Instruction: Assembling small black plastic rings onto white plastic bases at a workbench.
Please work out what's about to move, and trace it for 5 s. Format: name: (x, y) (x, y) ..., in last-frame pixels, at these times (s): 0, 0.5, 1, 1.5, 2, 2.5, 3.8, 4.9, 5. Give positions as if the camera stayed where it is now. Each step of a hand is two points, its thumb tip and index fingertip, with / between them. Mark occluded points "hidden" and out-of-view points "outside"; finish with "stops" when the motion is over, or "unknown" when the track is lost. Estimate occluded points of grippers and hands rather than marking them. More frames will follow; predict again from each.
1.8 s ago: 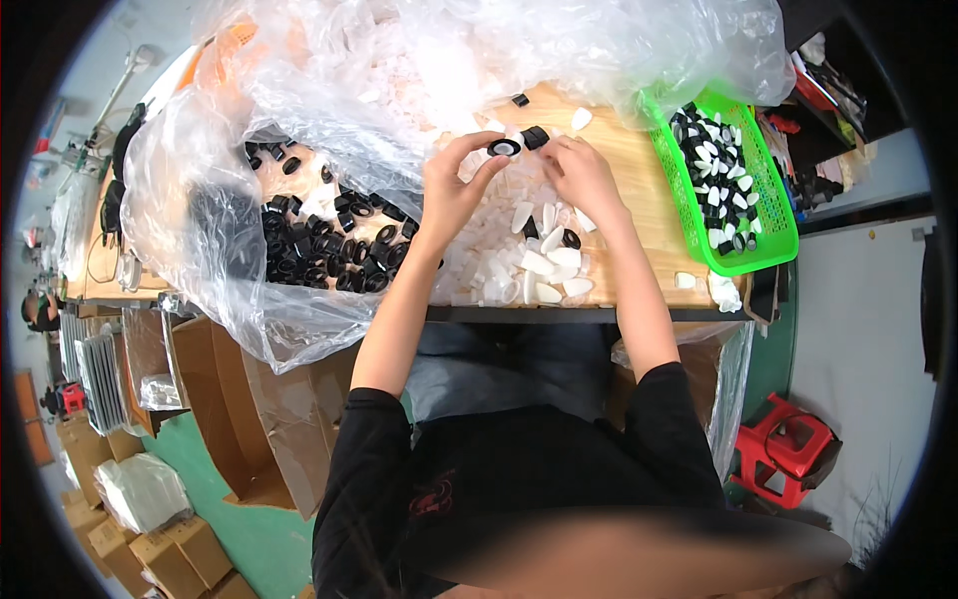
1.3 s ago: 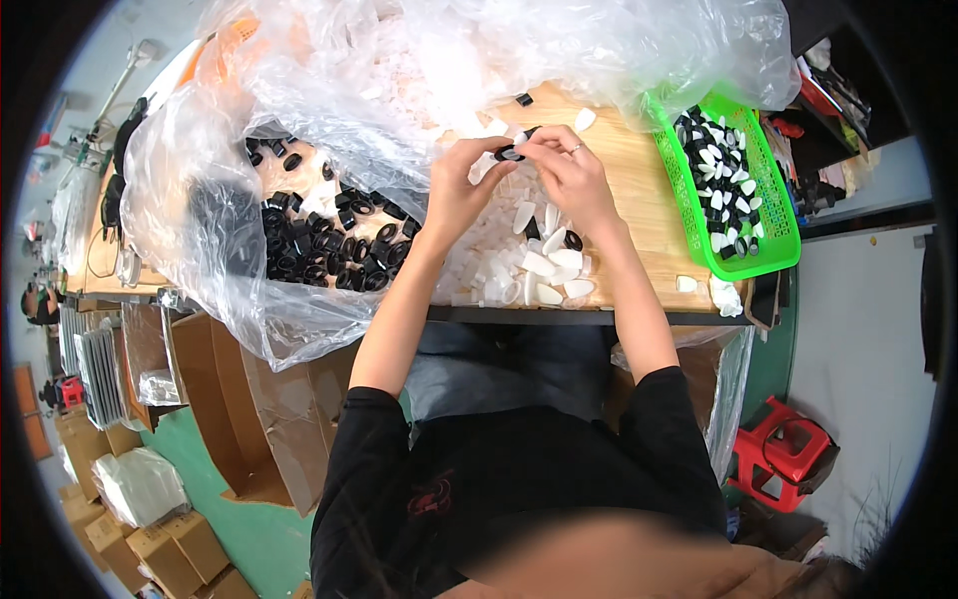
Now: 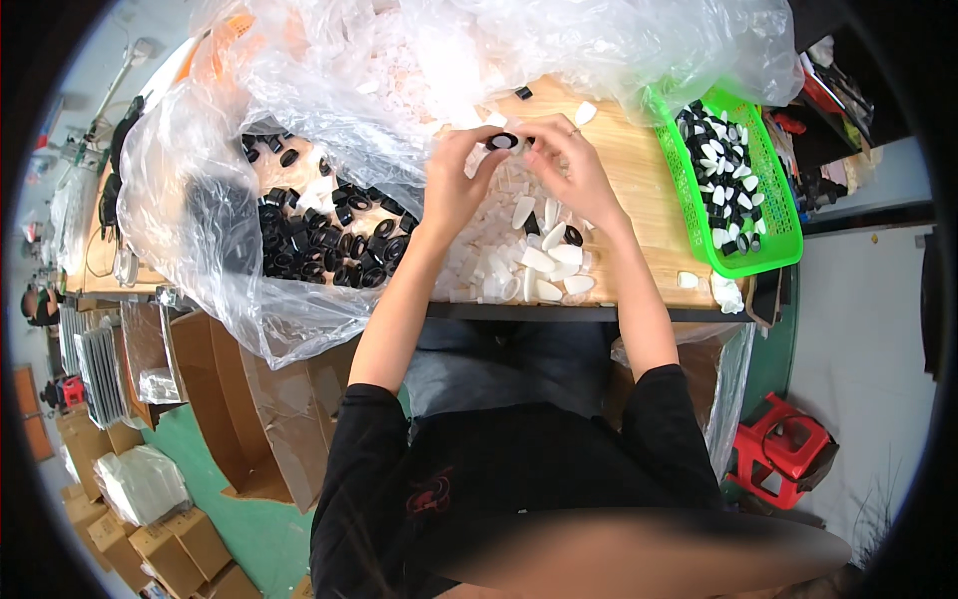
black ring with white base: (501, 142) (494, 138) (500, 142) (508, 150) (505, 150) (715, 153) hidden hidden hidden
black plastic oval ring: hidden hidden hidden hidden hidden hidden (497, 132) (514, 144) (514, 143)
left hand: (502, 156)/(498, 133) (498, 152)/(491, 129) (502, 157)/(496, 135) (507, 159)/(506, 142) (502, 154)/(505, 145) (378, 178)/(376, 175) (492, 140)/(497, 120) (505, 151)/(511, 128) (504, 150)/(509, 125)
right hand: (530, 157)/(522, 146) (529, 179)/(539, 178) (543, 185)/(547, 177) (522, 157)/(521, 139) (510, 159)/(507, 147) (703, 123)/(711, 117) (590, 157)/(589, 153) (522, 148)/(532, 136) (517, 153)/(529, 136)

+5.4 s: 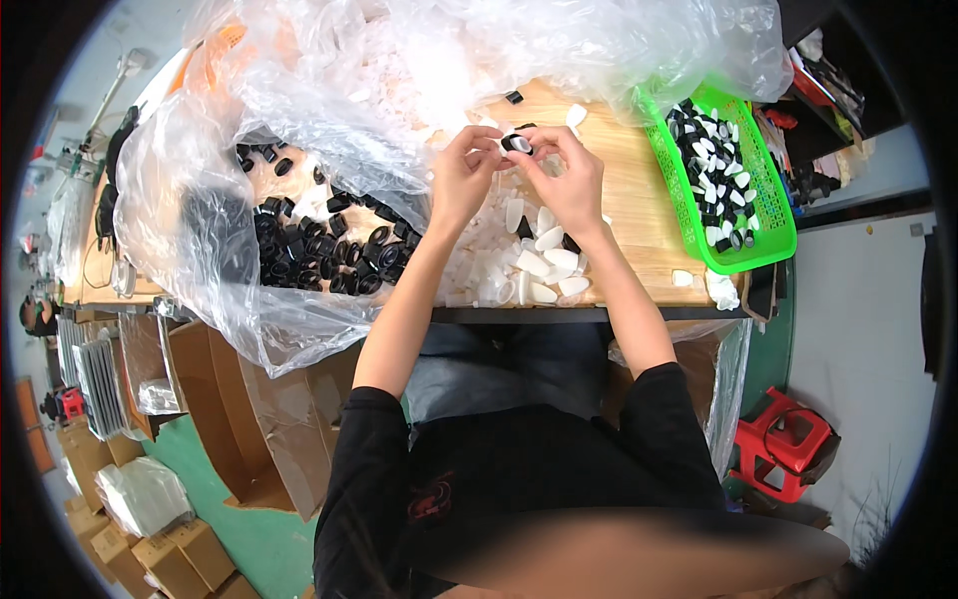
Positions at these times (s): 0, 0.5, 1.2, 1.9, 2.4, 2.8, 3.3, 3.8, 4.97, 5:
black plastic oval ring: (515, 144) (521, 137) (512, 145) (504, 140) (505, 143) (502, 146) (496, 141) (504, 148) (700, 146) (700, 146)
white plastic base: (516, 144) (506, 146) (507, 153) (504, 141) (505, 144) (502, 147) (496, 141) hidden (705, 149) (705, 149)
left hand: (498, 151)/(502, 136) (502, 148)/(504, 148) (513, 159)/(511, 147) (506, 155)/(499, 131) (509, 157)/(499, 135) (508, 159)/(500, 137) (500, 154)/(490, 131) (508, 157)/(506, 141) (377, 213)/(382, 202) (381, 216)/(383, 204)
right hand: (517, 155)/(535, 134) (529, 144)/(525, 135) (526, 147)/(519, 142) (537, 153)/(530, 145) (541, 139)/(537, 128) (524, 149)/(516, 147) (537, 169)/(521, 153) (520, 154)/(516, 144) (694, 125)/(701, 114) (677, 122)/(681, 112)

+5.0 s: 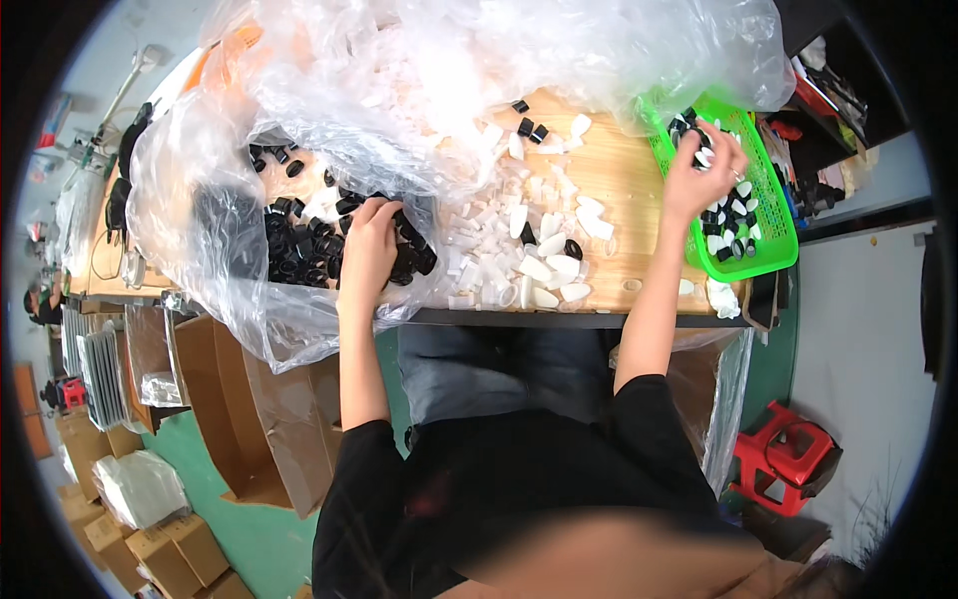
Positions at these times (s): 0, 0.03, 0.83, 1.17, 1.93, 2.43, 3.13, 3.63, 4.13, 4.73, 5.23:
black plastic oval ring: hidden hidden (486, 139) (495, 142) (502, 150) (511, 145) (518, 145) (517, 147) (505, 160) stops
white plastic base: (515, 147) (515, 147) (515, 147) (516, 149) (521, 155) (524, 145) (500, 153) (495, 154) (498, 156) (501, 158) (504, 162)
left hand: (385, 216)/(391, 205) (388, 218)/(391, 208) (478, 147)/(478, 126) (482, 147)/(486, 127) (492, 156)/(498, 137) (490, 148)/(488, 133) (487, 151)/(491, 154) (495, 155)/(498, 160) (508, 163)/(512, 151) (505, 170)/(502, 147) (509, 173)/(505, 150)
right hand: (695, 134)/(701, 123) (678, 132)/(682, 121) (531, 157)/(521, 147) (533, 155)/(525, 141) (514, 159)/(521, 146) (513, 157)/(542, 132) (521, 159)/(524, 147) (519, 161)/(521, 151) (522, 159)/(515, 155) (548, 146)/(540, 139) (523, 167)/(521, 161)

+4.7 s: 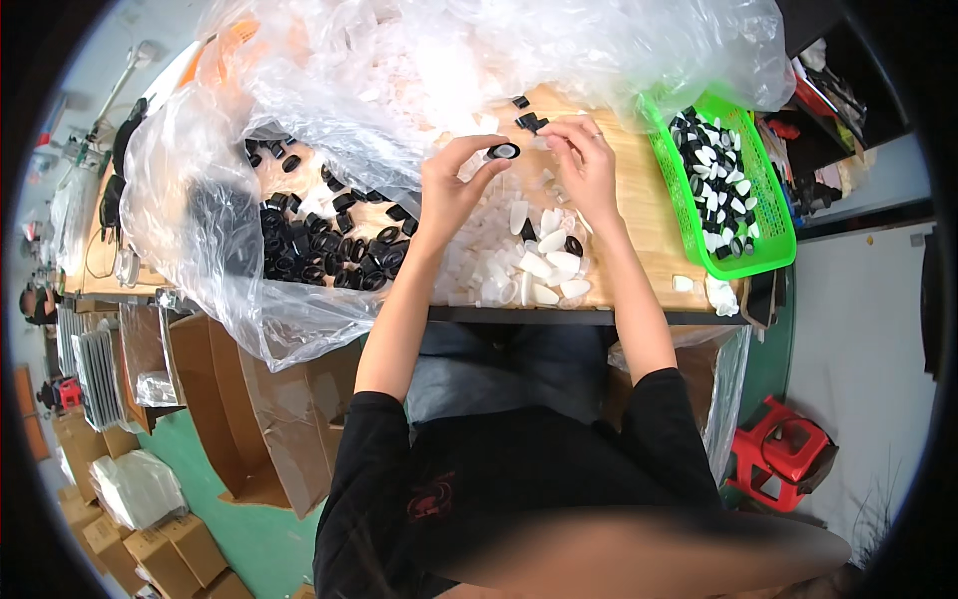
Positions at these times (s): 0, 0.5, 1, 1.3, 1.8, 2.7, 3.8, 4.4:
black plastic oval ring: (503, 151) (506, 155) (456, 123) (452, 122) (456, 126) (465, 130) (496, 150) (716, 145)
white plastic base: (503, 153) (506, 157) (456, 125) (452, 123) (456, 126) (465, 130) hidden (718, 148)
left hand: (506, 164)/(504, 141) (510, 168)/(507, 145) (463, 135)/(451, 119) (456, 133)/(446, 116) (458, 136)/(448, 117) (468, 140)/(459, 122) (493, 151)/(495, 141) (349, 193)/(345, 181)
right hand: (549, 141)/(542, 134) (525, 162)/(523, 155) (557, 126)/(550, 118) (515, 132)/(503, 126) (534, 202)/(529, 200) (523, 213)/(514, 210) (498, 151)/(499, 142) (708, 119)/(719, 110)

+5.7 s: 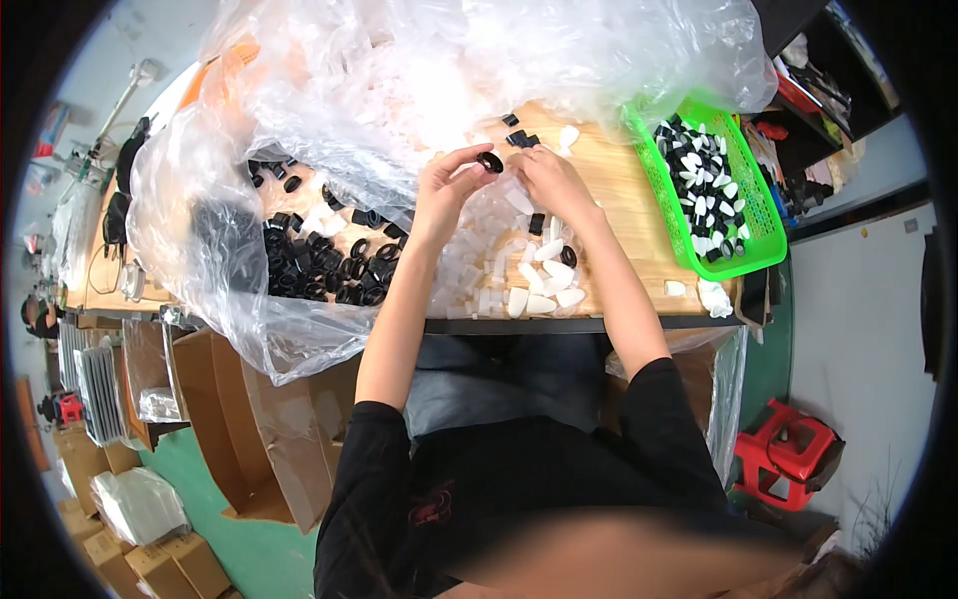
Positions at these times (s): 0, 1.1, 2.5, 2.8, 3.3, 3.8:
black plastic oval ring: (489, 162) (486, 161) (490, 160) (490, 161) (483, 160) (505, 147)
white plastic base: hidden (530, 160) (497, 156) (497, 156) (497, 159) (487, 153)
right hand: (523, 172)/(512, 163) (527, 171)/(536, 170) (504, 164)/(511, 157) (504, 163)/(513, 157) (488, 173)/(511, 147) (500, 163)/(523, 139)

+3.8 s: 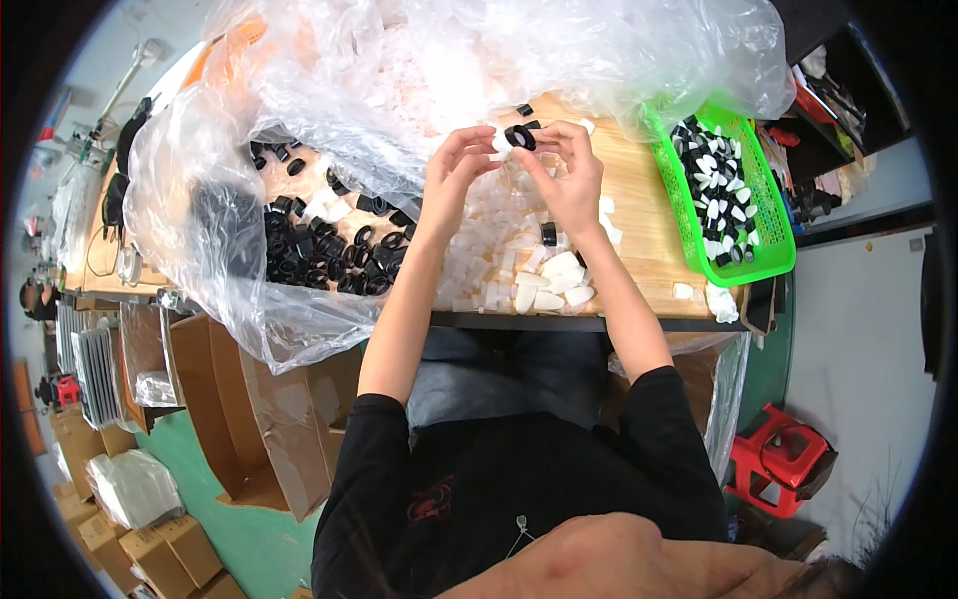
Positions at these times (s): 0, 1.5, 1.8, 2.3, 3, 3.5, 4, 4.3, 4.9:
black plastic oval ring: (521, 138) (497, 152) (499, 153) (498, 153) (499, 150) (508, 141) (506, 145) (509, 146) (494, 150)
white plastic base: (501, 142) (514, 153) (515, 153) (516, 155) (506, 150) (493, 152) (491, 152) (499, 156) (496, 147)
left hand: (484, 156)/(491, 134) (492, 163)/(493, 134) (490, 160)/(493, 135) (489, 159)/(493, 139) (484, 153)/(490, 150) (479, 151)/(483, 156) (489, 151)/(493, 156) (500, 154)/(501, 155) (499, 161)/(497, 133)
right hand: (515, 154)/(540, 130) (511, 159)/(524, 150) (513, 158)/(525, 150) (499, 167)/(515, 140) (504, 165)/(516, 150) (514, 157)/(515, 144) (514, 155)/(508, 147) (516, 158)/(511, 149) (552, 171)/(552, 167)

